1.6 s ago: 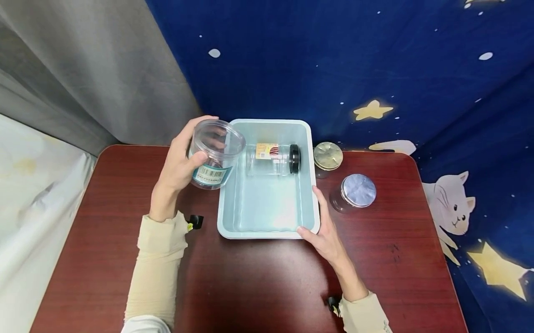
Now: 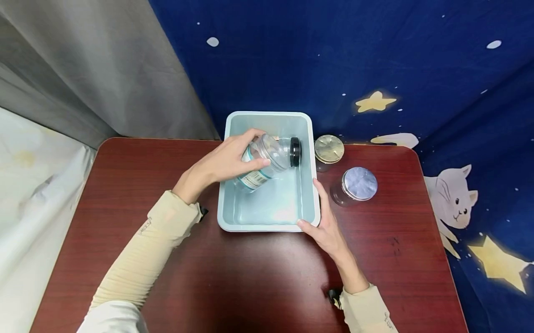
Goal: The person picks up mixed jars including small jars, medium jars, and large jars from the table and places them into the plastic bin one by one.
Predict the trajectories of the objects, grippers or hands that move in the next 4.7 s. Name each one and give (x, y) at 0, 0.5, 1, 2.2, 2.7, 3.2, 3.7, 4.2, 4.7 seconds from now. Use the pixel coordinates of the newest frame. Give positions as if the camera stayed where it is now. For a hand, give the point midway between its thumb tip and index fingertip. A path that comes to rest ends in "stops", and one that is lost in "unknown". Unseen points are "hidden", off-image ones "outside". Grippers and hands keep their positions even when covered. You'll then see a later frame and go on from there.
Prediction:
clear plastic jar with teal label: (259, 164) (264, 169) (261, 175) (267, 188) (266, 193) (265, 197) (265, 200) (266, 203) (263, 204)
left hand: (264, 149) (274, 157) (277, 169) (281, 192) (279, 197) (278, 201) stops

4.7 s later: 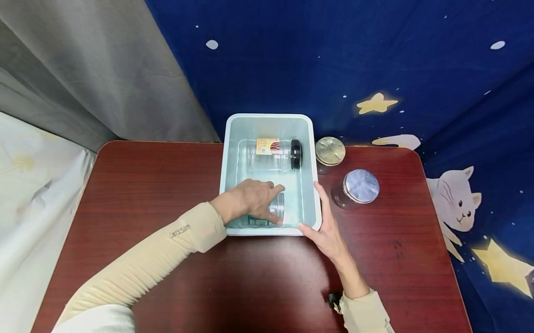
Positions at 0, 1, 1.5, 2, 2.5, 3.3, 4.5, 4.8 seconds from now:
clear plastic jar with teal label: (264, 208) (263, 199) (260, 188) stops
left hand: (278, 208) (274, 199) (269, 190) (263, 190) (249, 186) (238, 185) (229, 186) (229, 186)
right hand: (304, 205) (310, 208) (314, 212) (316, 214) (324, 214) (340, 200) (354, 193) (357, 193)

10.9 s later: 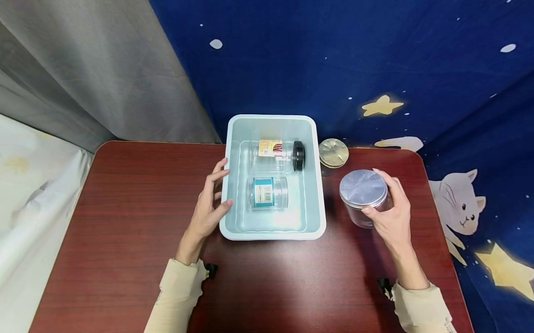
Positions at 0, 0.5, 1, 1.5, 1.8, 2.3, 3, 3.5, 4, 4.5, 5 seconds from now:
large clear jar with silver lid: (363, 197) (359, 195) (354, 193) (349, 189) (346, 188) (342, 185) (337, 182) (330, 176) (324, 174) (314, 170) (304, 169)
right hand: (362, 187) (359, 185) (351, 182) (343, 179) (339, 177) (335, 176) (327, 175) (317, 170) (308, 168) (294, 166) (281, 168)

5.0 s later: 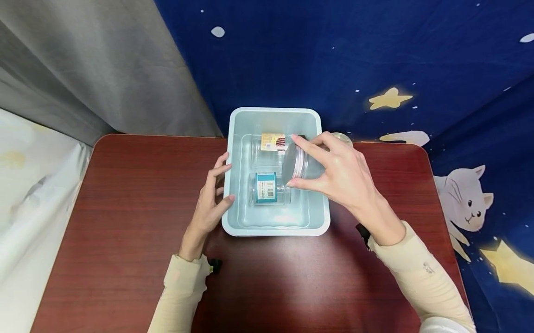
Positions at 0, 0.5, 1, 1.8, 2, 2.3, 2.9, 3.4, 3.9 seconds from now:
large clear jar with silver lid: (310, 166) (300, 162) (292, 161) (286, 158) (283, 156) (279, 156) (275, 158) (275, 160) (272, 163)
right hand: (286, 164) (271, 163) (260, 161) (254, 156) (253, 154) (248, 155) (244, 156) (244, 158) (243, 160)

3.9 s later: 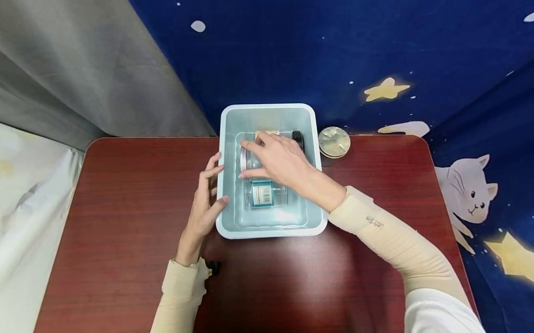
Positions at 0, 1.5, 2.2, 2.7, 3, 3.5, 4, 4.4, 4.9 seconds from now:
large clear jar with silver lid: (265, 162) (265, 174) stops
right hand: (235, 160) (254, 155) (290, 139) (308, 137) (318, 136) (327, 138) (329, 144) stops

